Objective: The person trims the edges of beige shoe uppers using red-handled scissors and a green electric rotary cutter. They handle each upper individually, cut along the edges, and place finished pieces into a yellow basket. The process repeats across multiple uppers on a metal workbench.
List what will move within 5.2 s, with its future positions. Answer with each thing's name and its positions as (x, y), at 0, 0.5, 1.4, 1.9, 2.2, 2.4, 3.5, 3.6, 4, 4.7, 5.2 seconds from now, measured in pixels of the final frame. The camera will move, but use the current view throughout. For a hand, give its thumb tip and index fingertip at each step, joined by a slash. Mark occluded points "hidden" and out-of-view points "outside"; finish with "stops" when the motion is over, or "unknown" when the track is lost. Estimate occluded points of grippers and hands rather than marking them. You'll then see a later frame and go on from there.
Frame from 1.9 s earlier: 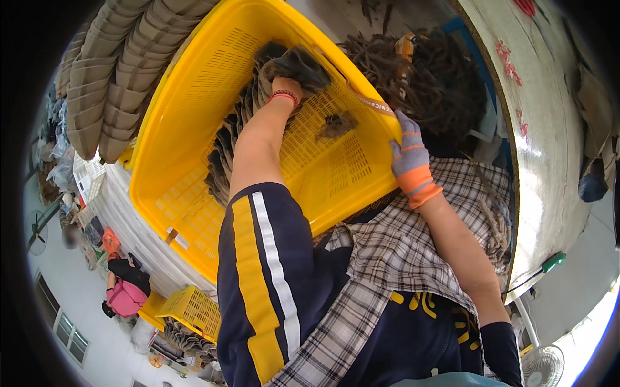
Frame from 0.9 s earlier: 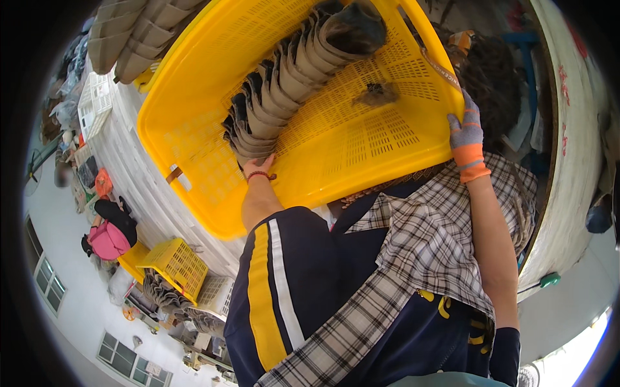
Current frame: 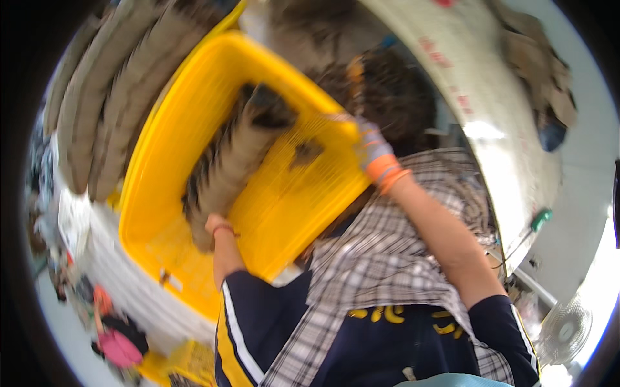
yellow plastic basket: (242, 174) (407, 305) stops
stack of beige shoe uppers: (232, 160) (267, 149) stops
stack of beige shoe uppers: hidden hidden (427, 310) (427, 310) (418, 302) (418, 303) (440, 311) (456, 309) (543, 236) (576, 210) (580, 266)
green electric cutter: (541, 220) (541, 220) (541, 220) (541, 220) (541, 220) (541, 220) (541, 220) (541, 220) (542, 218) (544, 214) (545, 244)
left hand: (223, 219)/(218, 221) (413, 21)/(417, 12) (515, 88)/(508, 86) (517, 132)/(514, 124) (480, 276)/(481, 275) (465, 279)/(469, 275) (466, 302)/(474, 293) (484, 308)/(490, 299) (504, 190)/(517, 165) (490, 136)/(498, 127) (523, 24)/(523, 23)
right hand: (353, 146)/(352, 126) (461, 176)/(468, 159) (502, 215)/(510, 211) (409, 330)/(405, 329) (387, 345)/(385, 339) (392, 339)/(391, 337) (397, 344)/(402, 339) (412, 352)/(419, 348) (545, 286)/(551, 273) (535, 212)/(541, 215) (539, 249)/(536, 246)

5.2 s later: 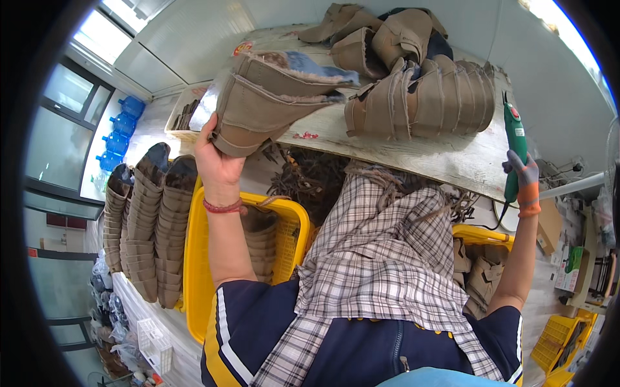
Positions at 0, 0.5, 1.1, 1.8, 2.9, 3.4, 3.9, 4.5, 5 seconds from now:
green electric cutter: (515, 140) (472, 178) (457, 186) (430, 187) (416, 163) (429, 143) (461, 169) (442, 172) (442, 188)
beige shoe upper: (291, 77) (359, 105) (374, 122) (360, 108) (342, 65) (358, 74) (311, 46) (314, 56) (316, 63)
beige shoe upper: (257, 116) (316, 140) (332, 149) (325, 155) (318, 124) (328, 141) (288, 53) (292, 75) (332, 118)
left hand: (212, 119)/(224, 104) (258, 132)/(269, 123) (284, 133)/(294, 128) (278, 160)/(292, 136) (344, 190)/(346, 180) (332, 209)/(345, 194) (292, 79)/(283, 72) (225, 63)/(243, 51) (273, 105)/(287, 96)
right hand: (510, 152)/(510, 152) (463, 203)/(488, 178) (454, 213)/(478, 185) (425, 221)/(446, 188) (407, 197)/(424, 175) (424, 172)/(426, 166) (457, 186)/(458, 184) (432, 197)/(453, 176) (434, 213)/(460, 189)

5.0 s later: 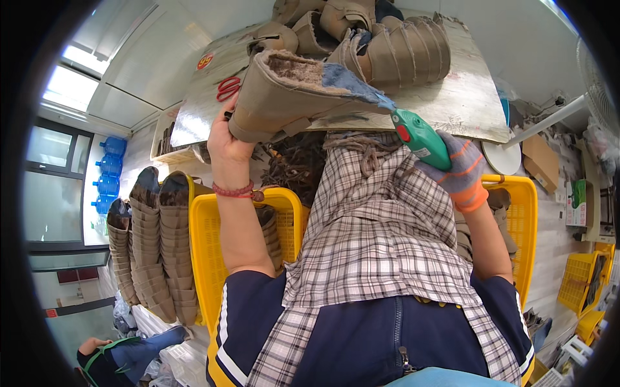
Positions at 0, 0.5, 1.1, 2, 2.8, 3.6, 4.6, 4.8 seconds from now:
green electric cutter: (421, 139) (402, 142) (385, 141) (398, 110) (465, 130) (521, 170) (516, 139) (497, 130)
red-handled scissors: (231, 88) (231, 88) (231, 88) (231, 88) hidden (319, 143) (473, 109) (473, 109)
beige shoe upper: (291, 97) (295, 104) (280, 92) (313, 86) (261, 24) stops
left hand: (231, 99)/(241, 87) (237, 105)/(247, 94) (244, 131)/(243, 99) (332, 161)/(342, 145) (233, 36)/(222, 23) (308, 144)/(312, 136) (334, 100)/(332, 92) (335, 103)/(333, 92)
right hand: (418, 166)/(439, 134) (403, 169)/(421, 133) (385, 179)/(399, 137) (397, 142)/(405, 129) (467, 144)/(464, 151) (519, 181)/(507, 177) (511, 155)/(503, 155) (492, 152)/(489, 149)

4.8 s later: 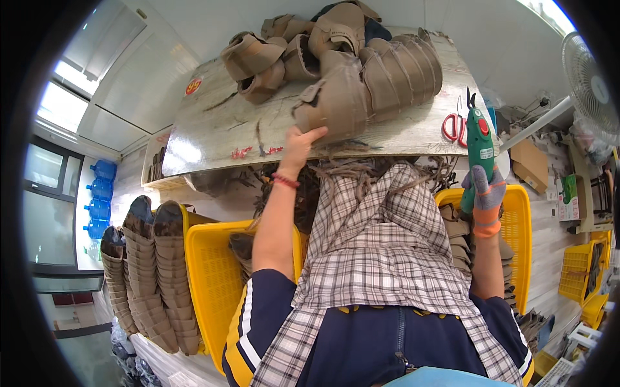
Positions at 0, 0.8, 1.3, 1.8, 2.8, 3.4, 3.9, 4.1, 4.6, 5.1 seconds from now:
green electric cutter: (480, 145) (406, 166) (401, 174) (382, 182) (383, 149) (386, 111) (419, 139) (417, 145) (426, 166) (420, 168)
beige shoe upper: (349, 87) (297, 137) (310, 138) (308, 124) (298, 71) (283, 98) (231, 117) (235, 124) stops
beige shoe upper: (327, 108) (267, 176) (283, 174) (284, 168) (295, 140) (280, 152) (206, 112) (186, 111) (311, 120) (324, 127)
left hand: (326, 132)/(323, 120) (225, 175)/(234, 160) (243, 166)/(254, 151) (249, 180)/(259, 157) (323, 202)/(330, 187) (304, 213)/(299, 194) (216, 132)/(207, 137) (170, 115)/(176, 113) (254, 118)/(268, 106) (276, 124)/(290, 114)
right hand: (476, 167)/(473, 164) (408, 188)/(422, 157) (405, 196)/(417, 165) (385, 210)/(393, 174) (379, 183)/(393, 157) (386, 143)/(393, 133) (415, 164)/(424, 154) (413, 170)/(425, 152) (423, 189)/(441, 160) (419, 192)/(434, 163)

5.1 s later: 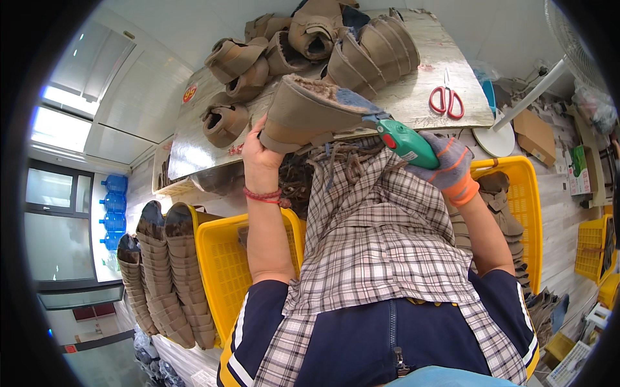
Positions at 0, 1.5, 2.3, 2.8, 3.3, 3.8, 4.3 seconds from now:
green electric cutter: (407, 143) (384, 106) (453, 110) (465, 127) (454, 121) (400, 137) (399, 148)
beige shoe upper: (226, 123) (226, 123) (212, 123) (202, 82) stops
beige shoe upper: (310, 114) (296, 69) (190, 121) (193, 90) stops
beige shoe upper: hidden hidden hidden hidden (356, 60) (291, 108) (312, 106)
beige shoe upper: hidden hidden hidden (340, 79) (331, 75) (266, 145) (285, 140)
left hand: (261, 117)/(273, 105) (323, 138)/(326, 127) (227, 152)/(216, 143) (231, 120)/(216, 120) (333, 93)/(331, 83) (219, 144)/(226, 131) (242, 140)/(250, 128)
right hand: (409, 169)/(421, 136) (380, 138)/(391, 117) (453, 132)/(451, 132) (466, 146)/(463, 155) (451, 143)/(453, 139) (400, 161)/(414, 129) (401, 172)/(413, 139)

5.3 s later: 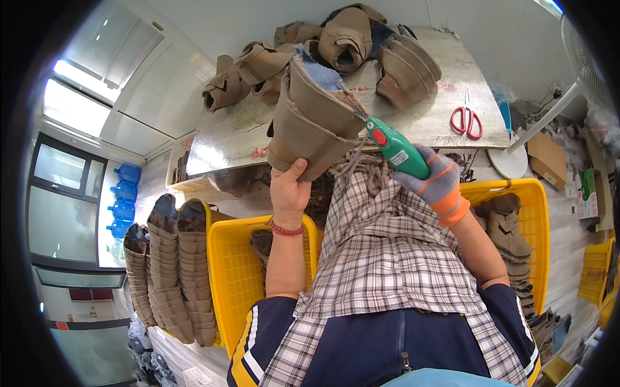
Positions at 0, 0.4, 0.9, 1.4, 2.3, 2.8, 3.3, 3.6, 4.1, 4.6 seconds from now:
green electric cutter: (398, 150) (398, 138) (409, 117) (440, 115) (437, 152) (423, 154) (401, 146) (402, 139) (415, 121) (447, 101)
beige shoe upper: (325, 95) (328, 72) (341, 63) (293, 17) (335, 12) stops
beige shoe upper: (305, 138) (313, 119) (327, 125) (273, 40) (325, 107) (332, 112) (333, 95) (334, 89) (345, 86) (348, 81)
left hand: (300, 162)/(290, 136) (331, 166)/(327, 151) (334, 183)/(341, 170) (292, 67)/(284, 64) (270, 102)/(282, 93) (289, 103)/(306, 96) (321, 119)/(314, 95) (338, 129)/(333, 107) (349, 153)/(360, 140) (336, 135)/(338, 116)
right hand: (395, 177)/(410, 148) (392, 168)/(410, 141) (403, 146)/(411, 135) (435, 133)/(439, 132) (433, 175)/(454, 145) (421, 181)/(438, 146) (397, 175)/(411, 144) (396, 167)/(414, 141) (408, 147)/(419, 135) (441, 122)/(442, 118)

